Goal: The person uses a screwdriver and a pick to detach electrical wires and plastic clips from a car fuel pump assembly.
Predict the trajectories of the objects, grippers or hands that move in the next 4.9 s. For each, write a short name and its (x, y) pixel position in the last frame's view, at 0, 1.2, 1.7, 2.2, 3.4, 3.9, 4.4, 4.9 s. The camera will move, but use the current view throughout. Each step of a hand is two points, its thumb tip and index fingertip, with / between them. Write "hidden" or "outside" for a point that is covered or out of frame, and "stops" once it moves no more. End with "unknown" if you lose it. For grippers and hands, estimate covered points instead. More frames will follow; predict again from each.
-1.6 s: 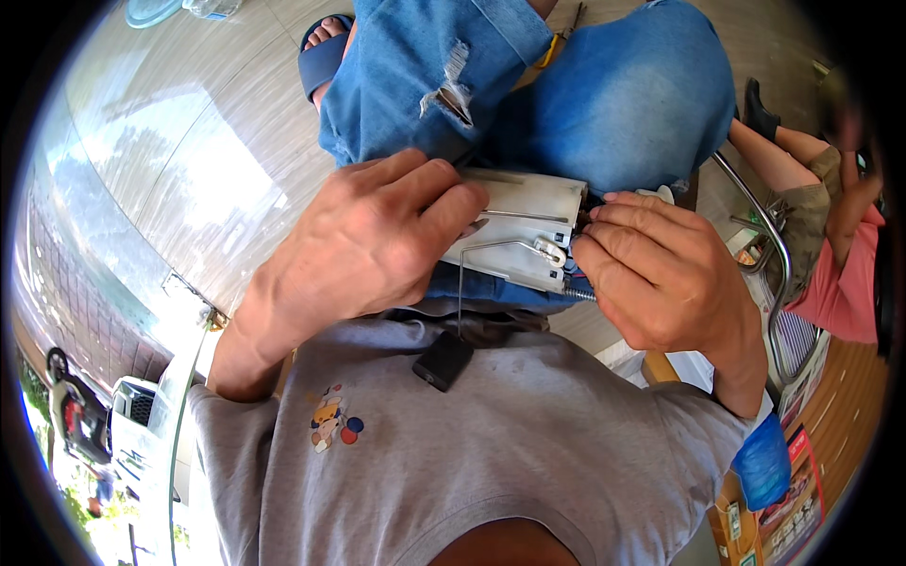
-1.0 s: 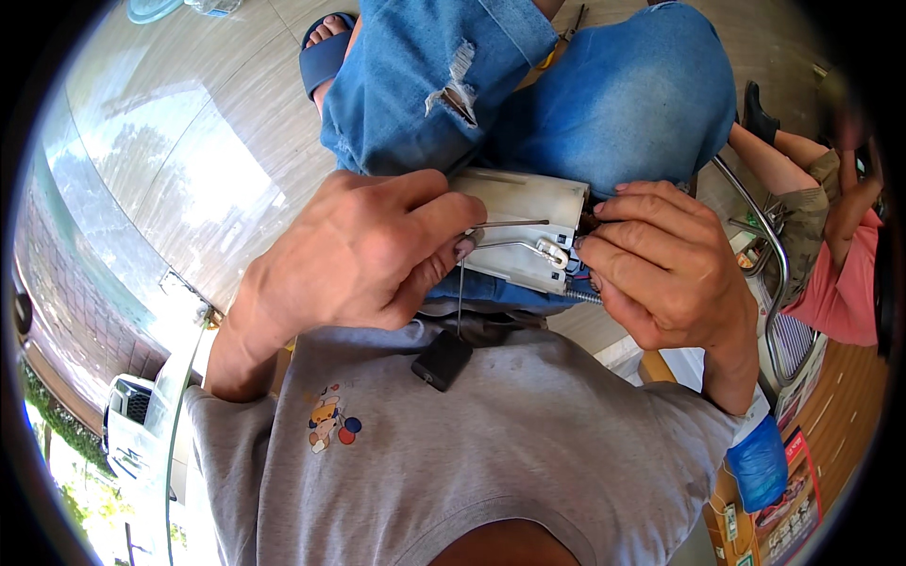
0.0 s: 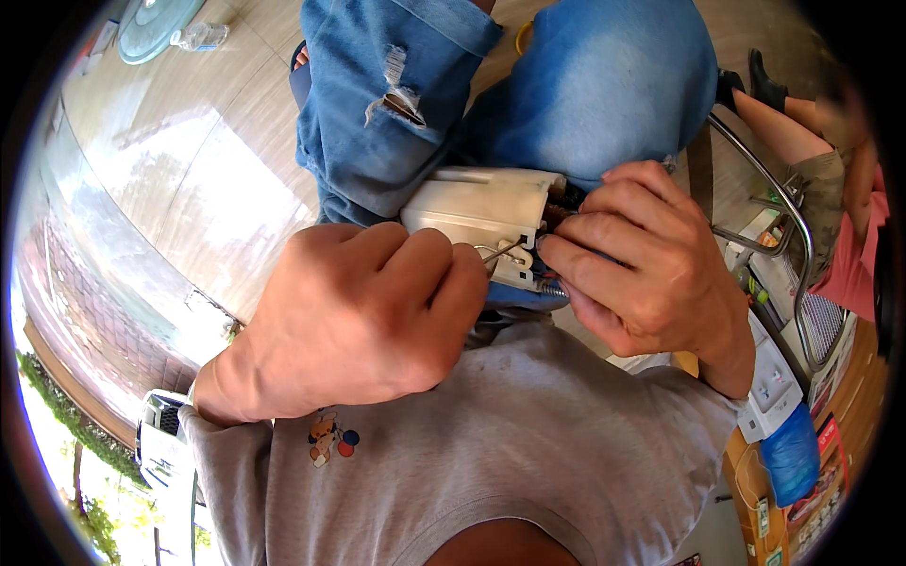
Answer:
small thin screwdriver: (493, 256) (492, 252) (479, 248) (457, 270) (483, 291) (493, 295) (502, 294) (502, 289)
left hand: (435, 288)/(432, 279) (450, 259)/(444, 260) (451, 259)/(450, 244) (424, 286)/(415, 273) (439, 317)/(438, 304) (441, 328)/(439, 317) (456, 329)/(467, 307) (455, 314)/(462, 300)
right hand: (586, 282)/(561, 248) (588, 274)/(570, 256) (598, 274)/(562, 245) (602, 254)/(562, 232) (597, 253)/(560, 229) (596, 255)/(555, 237) (587, 251)/(556, 234) (606, 255)/(560, 233)

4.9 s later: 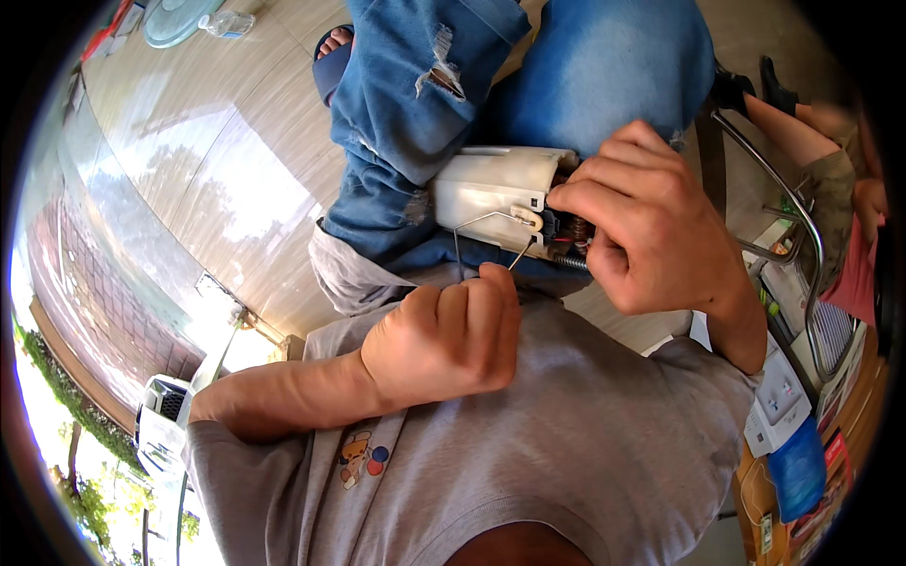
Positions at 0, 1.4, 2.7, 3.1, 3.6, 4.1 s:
left hand: (467, 286)/(474, 270) (473, 260)/(492, 242) (452, 283)/(479, 254) (460, 277)/(468, 263) (463, 279)/(480, 254) (462, 277)/(482, 243)

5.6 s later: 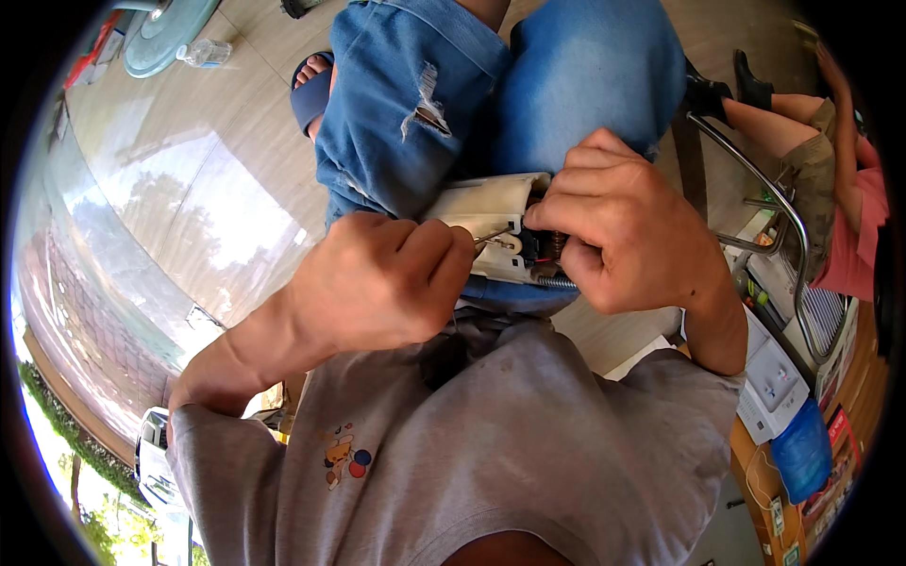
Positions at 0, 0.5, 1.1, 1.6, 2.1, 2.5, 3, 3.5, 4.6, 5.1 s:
white plastic fuel pump assembly: (512, 228) (517, 230) (522, 233) (512, 238) (555, 262) (524, 225) (519, 203) (562, 172) (476, 163) (483, 176)
small thin screwdriver: (483, 239) (486, 238) (491, 230) (464, 225) (392, 162) (522, 39) (512, 104) (453, 95) (385, 191) (419, 162)
left hand: (430, 272)/(439, 247) (441, 257)/(459, 230) (447, 244)/(465, 222) (423, 242)/(438, 222) (385, 198)/(399, 175) (519, 64)/(525, 78) (505, 125)/(521, 136) (460, 97)/(481, 100) (361, 179)/(373, 158) (425, 177)/(423, 169)
right hand: (586, 239)/(546, 223) (593, 237)/(551, 223) (599, 235)/(556, 220) (583, 226)/(542, 216) (709, 224)/(723, 191) (558, 303)/(632, 236) (537, 233)/(614, 193) (669, 127)/(644, 58) (507, 133)/(532, 59) (493, 130)/(534, 76)

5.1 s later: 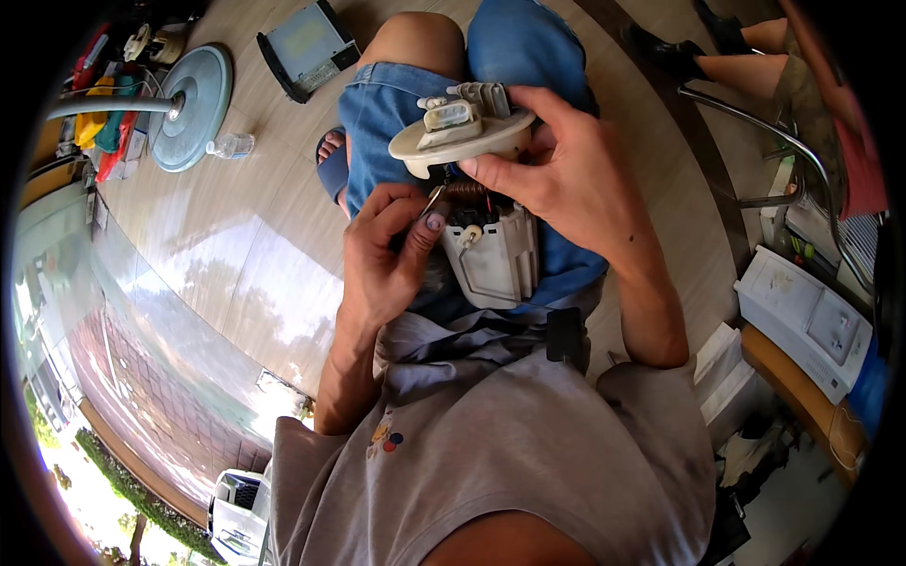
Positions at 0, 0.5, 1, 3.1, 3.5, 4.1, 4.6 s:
small thin screwdriver: (429, 205) (411, 204) (563, 280) (507, 220) (535, 211) (532, 261) (521, 254)
left hand: (436, 216)/(435, 210) (424, 217)/(430, 207) (535, 312)/(541, 261) (446, 221)/(448, 217) (471, 221)/(473, 207) (472, 226)/(477, 207) (477, 230)/(479, 213)
right hand: (469, 163)/(498, 107) (518, 188)/(549, 113) (530, 293)/(536, 253) (536, 233)/(538, 223) (557, 227)/(541, 208) (538, 294)/(537, 255) (525, 289)/(524, 252)

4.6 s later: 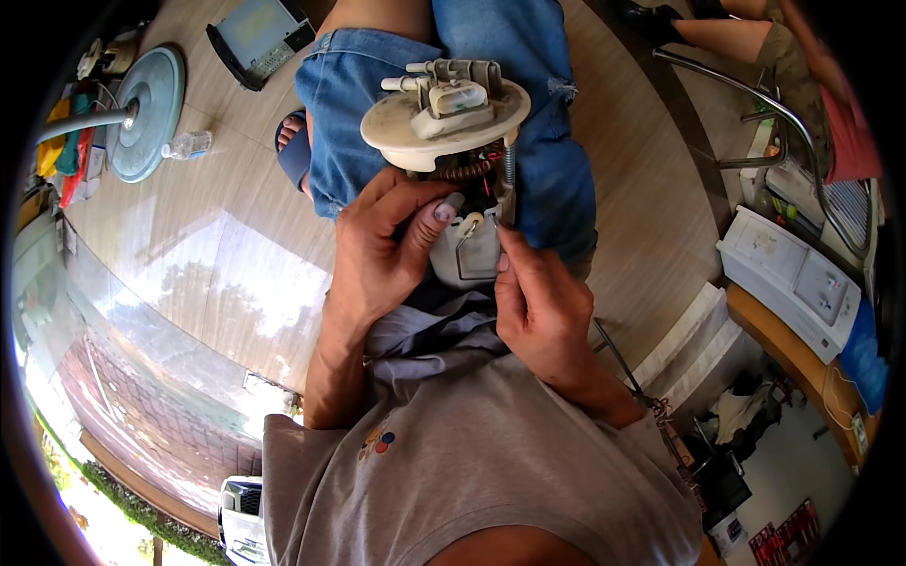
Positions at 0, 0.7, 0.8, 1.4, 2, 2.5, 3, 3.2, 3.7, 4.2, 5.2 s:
white plastic fuel pump assembly: (457, 178) (456, 174) (457, 169) (445, 165) (431, 165) (437, 162) (433, 167) (433, 164) (436, 160) (451, 170) (454, 173)
small thin screwdriver: (500, 228) (498, 219) (498, 214) hidden hidden hidden hidden hidden hidden (509, 220) (477, 226)
left hand: (450, 205)/(450, 187) (460, 215)/(454, 193) (468, 218)/(452, 193) (470, 227)/(451, 190) (461, 217)/(425, 199) (466, 222)/(439, 194) (467, 228)/(434, 194) (470, 222)/(436, 188) (469, 222)/(436, 182) (461, 246)/(440, 189) (470, 247)/(432, 205)
right hand: (507, 265)/(504, 226) (514, 274)/(502, 217) (509, 277)/(504, 210) (499, 270)/(498, 205) (483, 256)/(476, 210) (498, 257)/(492, 197) (503, 256)/(487, 196) (503, 248)/(489, 191) (516, 236)/(494, 194) (522, 257)/(511, 209) (493, 282)/(482, 225)

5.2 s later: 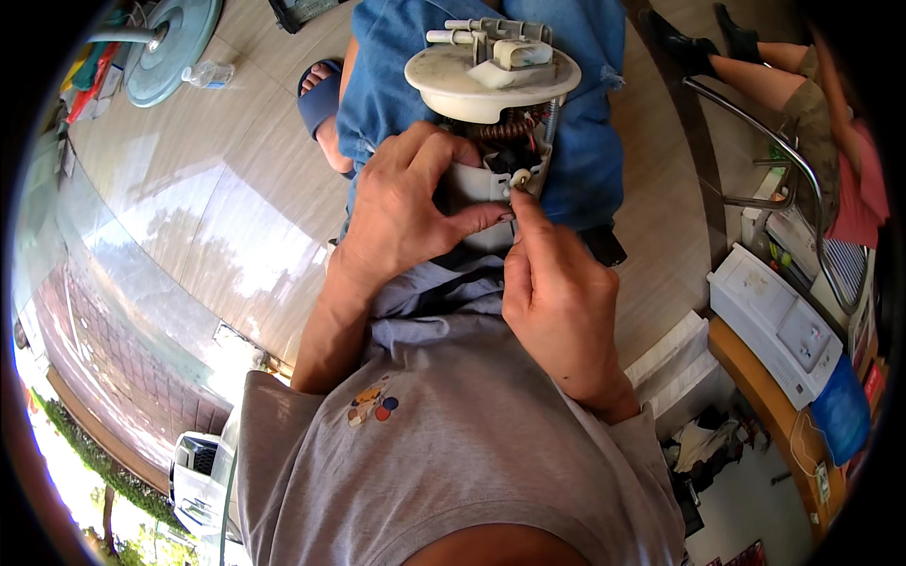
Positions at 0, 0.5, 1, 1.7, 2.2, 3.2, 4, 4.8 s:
white plastic fuel pump assembly: (495, 134) (497, 136) (495, 137) (490, 124) (482, 121) (485, 139) (478, 121) (493, 133)
small thin screwdriver: (511, 190) (512, 195) (510, 199) (510, 183) (503, 175) (503, 191) (499, 173) (567, 196)
left hand: (493, 214)/(466, 162) (499, 214)/(471, 165) (503, 218)/(474, 171) (502, 201)/(473, 160) (497, 198)/(469, 157) (493, 207)/(466, 173) (492, 192)/(463, 159) (500, 212)/(457, 153)
right hand: (514, 251)/(519, 187) (516, 249)/(516, 191) (534, 255)/(514, 193) (516, 241)/(509, 176) (514, 228)/(506, 173) (522, 253)/(502, 190) (504, 233)/(500, 172) (573, 222)/(569, 176)

